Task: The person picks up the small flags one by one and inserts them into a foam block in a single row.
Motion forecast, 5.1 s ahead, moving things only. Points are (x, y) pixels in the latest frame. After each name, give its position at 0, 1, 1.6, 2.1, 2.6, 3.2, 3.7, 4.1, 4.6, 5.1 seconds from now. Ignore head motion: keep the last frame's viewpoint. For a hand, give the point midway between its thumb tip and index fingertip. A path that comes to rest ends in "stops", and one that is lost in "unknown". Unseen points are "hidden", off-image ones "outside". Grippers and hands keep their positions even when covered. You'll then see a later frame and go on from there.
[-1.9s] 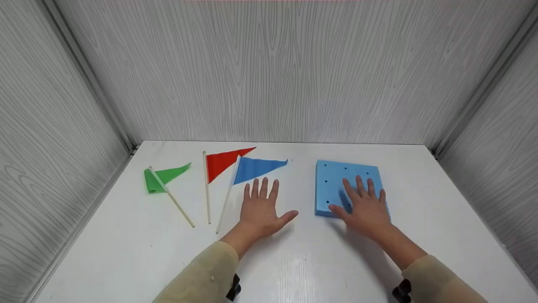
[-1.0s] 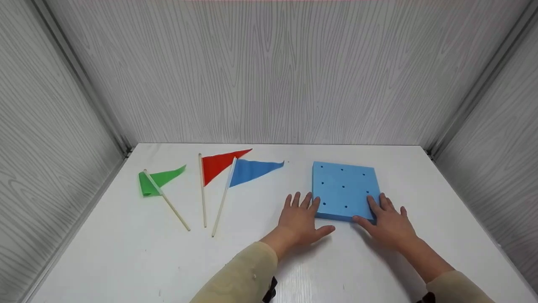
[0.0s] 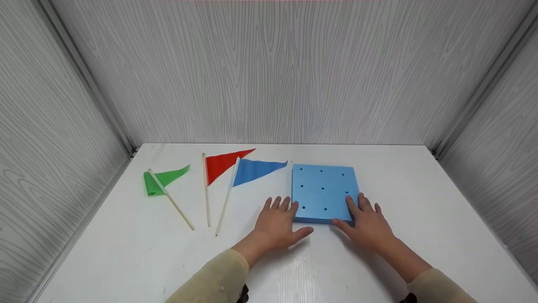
blue foam block with holes: (324, 193) (296, 198) stops
left hand: (301, 211) (272, 221) (269, 222) unknown

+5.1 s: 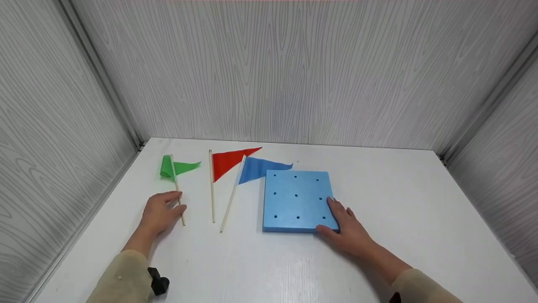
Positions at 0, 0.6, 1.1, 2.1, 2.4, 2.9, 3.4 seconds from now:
small green flag: (174, 171) (180, 166) (187, 165) (188, 151) (187, 136) (210, 108) (262, 103)
left hand: (179, 195) (171, 193) (168, 193) (169, 187) (178, 172) (212, 160) (257, 154)

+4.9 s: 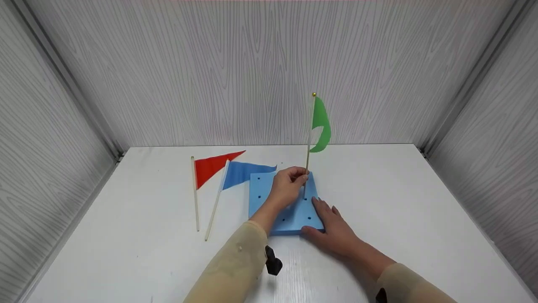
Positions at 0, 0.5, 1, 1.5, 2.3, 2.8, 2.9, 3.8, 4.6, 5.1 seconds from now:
left hand: (304, 171) (305, 176) (305, 178) (304, 178) (251, 158) (193, 164) (190, 170) (199, 193) (196, 195) (192, 195)

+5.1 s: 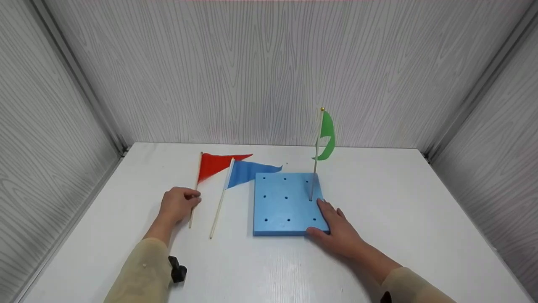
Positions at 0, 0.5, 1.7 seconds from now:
small red flag: (208, 167) (207, 165) (241, 119)
left hand: (196, 193) (192, 189) (229, 154)

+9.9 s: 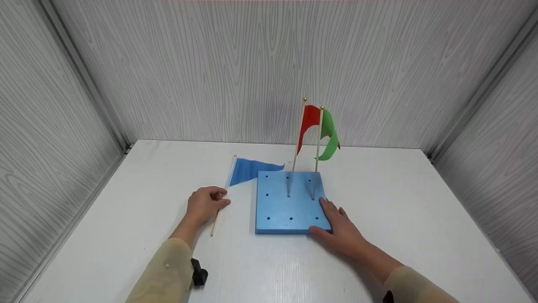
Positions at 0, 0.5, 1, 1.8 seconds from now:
small blue flag: (240, 172) (242, 171) (239, 170) (222, 161)
left hand: (224, 193) (223, 192) (221, 189) (214, 177)

